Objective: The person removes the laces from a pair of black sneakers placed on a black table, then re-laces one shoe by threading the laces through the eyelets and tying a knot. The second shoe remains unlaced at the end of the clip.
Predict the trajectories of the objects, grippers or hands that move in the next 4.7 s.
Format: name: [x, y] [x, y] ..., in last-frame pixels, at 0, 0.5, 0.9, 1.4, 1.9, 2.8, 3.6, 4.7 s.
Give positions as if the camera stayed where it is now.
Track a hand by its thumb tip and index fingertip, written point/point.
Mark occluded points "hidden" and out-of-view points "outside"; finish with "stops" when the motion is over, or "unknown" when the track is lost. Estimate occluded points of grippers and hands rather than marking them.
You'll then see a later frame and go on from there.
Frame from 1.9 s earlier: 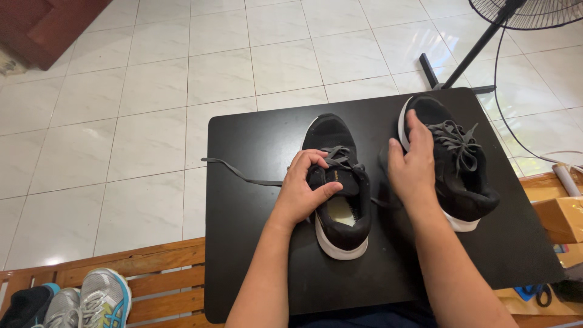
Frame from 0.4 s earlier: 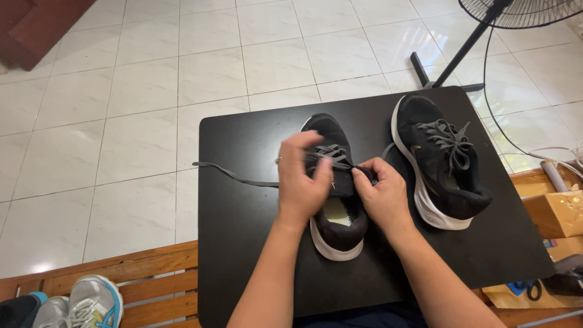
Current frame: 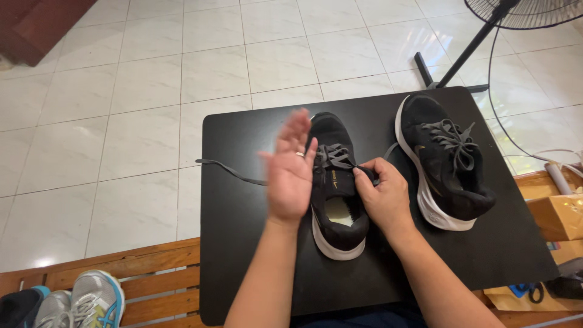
left hand: [271, 154]/[296, 113] [347, 174]/[345, 157] [346, 175]/[338, 164] [280, 145]/[285, 146] [309, 153]/[296, 144] [302, 150]/[304, 152] [306, 167]/[318, 159] [305, 167]/[312, 159]
right hand: [357, 171]/[362, 171] [356, 170]/[362, 170] [356, 170]/[360, 170] [361, 170]/[365, 172] [356, 170]/[361, 167] [355, 168]/[361, 168] [333, 168]/[335, 161] [336, 163]/[340, 157]

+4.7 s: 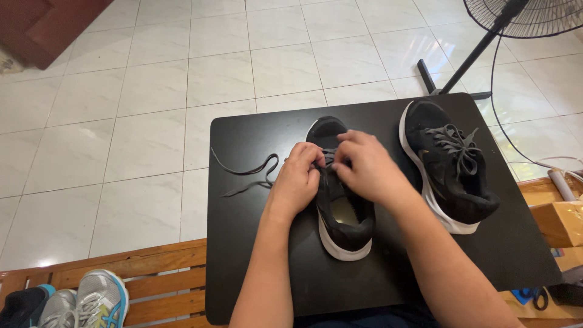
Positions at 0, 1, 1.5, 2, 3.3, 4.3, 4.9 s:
gray shoelace: [328, 158] [336, 156] [340, 157] [347, 158] [347, 159] [330, 155] [330, 154]
left hand: [312, 169]/[320, 162] [314, 168]/[320, 163] [313, 165]/[319, 161] [342, 164]/[340, 155] [343, 166]/[338, 155] [308, 150]/[302, 141] [319, 156]/[314, 157]
right hand: [343, 166]/[347, 160] [354, 154]/[359, 152] [384, 147]/[394, 137] [353, 175]/[364, 165] [357, 166]/[364, 166] stops

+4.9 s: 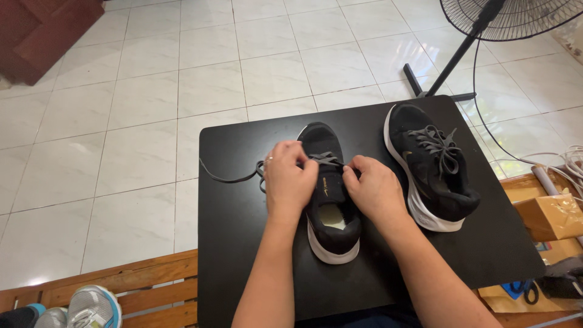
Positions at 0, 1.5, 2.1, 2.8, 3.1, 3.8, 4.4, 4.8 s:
gray shoelace: [319, 159] [266, 165] [332, 158] [266, 168] [332, 157] [267, 166] [332, 157] [318, 163]
left hand: [309, 162]/[303, 163] [320, 171]/[312, 139] [319, 168]/[313, 164] [307, 168]/[310, 168] stops
right hand: [346, 169]/[352, 170] [324, 166]/[327, 160] [362, 140]/[364, 137] [328, 167]/[331, 162] [361, 138]/[366, 138] [329, 164]/[331, 159] [353, 144]/[355, 132] [327, 171]/[331, 165]

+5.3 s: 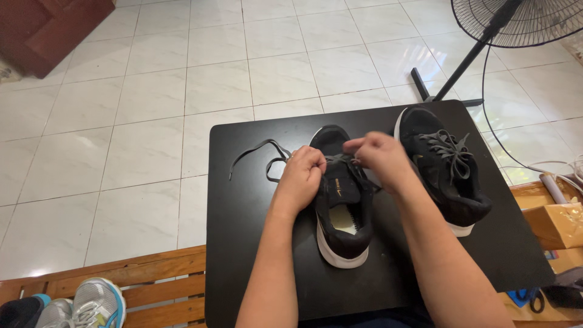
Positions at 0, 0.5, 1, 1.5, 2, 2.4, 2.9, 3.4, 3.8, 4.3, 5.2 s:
gray shoelace: [340, 159] [340, 159] [348, 163] [322, 155] [278, 161] [278, 161] [301, 156] [281, 158] [322, 156] [275, 163] [306, 158]
left hand: [315, 168]/[319, 169] [335, 165]/[336, 155] [342, 163]/[339, 160] [296, 145]/[297, 144] [342, 165]/[337, 159] [346, 169]/[339, 163] [272, 149]/[266, 150] [347, 169]/[340, 159] [301, 153]/[298, 151] [337, 163]/[328, 154] [282, 146]/[276, 147]
right hand: [361, 150]/[365, 154] [357, 155]/[366, 148] [355, 175]/[355, 157] [362, 169]/[360, 152] stops

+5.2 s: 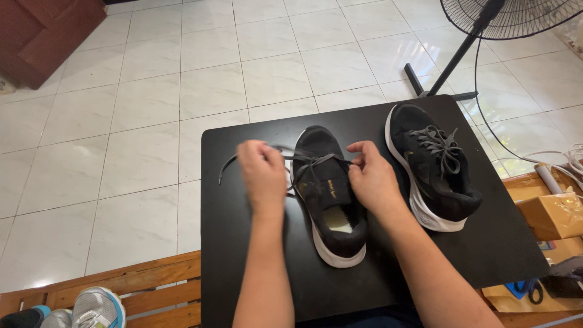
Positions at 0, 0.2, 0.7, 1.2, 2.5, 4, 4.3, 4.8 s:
gray shoelace: [297, 159] [295, 159] [319, 160] [313, 159] [270, 160] [334, 158] [319, 171] [342, 162]
left hand: [272, 148]/[266, 150] [275, 146]/[264, 143] [296, 165]/[314, 165] [301, 164]/[306, 166] [304, 168]/[310, 170] stops
right hand: [353, 167]/[352, 149] [353, 167]/[351, 152] [327, 165]/[321, 157] [325, 158]/[330, 154] [331, 164]/[334, 157] [354, 139]/[358, 127] [326, 174]/[329, 163] [360, 161]/[368, 160]

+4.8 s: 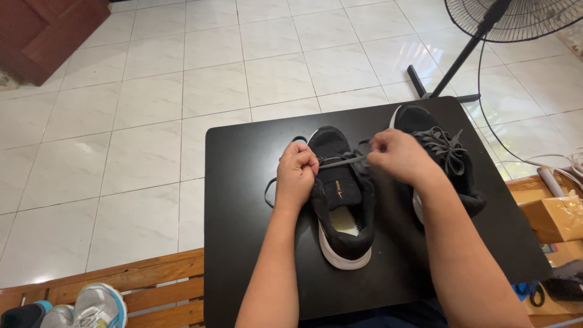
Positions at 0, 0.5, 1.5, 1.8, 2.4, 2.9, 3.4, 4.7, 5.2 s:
gray shoelace: [346, 161] [328, 164] [351, 156] [356, 159] [350, 155] [346, 156] [334, 157] [343, 161] [330, 163]
left hand: [308, 168]/[314, 169] [309, 166]/[314, 169] [305, 167]/[311, 168] [298, 148]/[303, 138] [339, 164]/[331, 158] [341, 162]/[331, 157] [321, 155]/[313, 155] [344, 159]/[342, 154] [313, 138]/[317, 143]
right hand: [365, 160]/[373, 159] [338, 169]/[338, 159] [366, 159]/[372, 158] [369, 145]/[378, 144] [348, 165]/[353, 159] [352, 158]/[354, 157] [351, 158]/[353, 158] [351, 162]/[353, 160] [349, 163]/[351, 160]

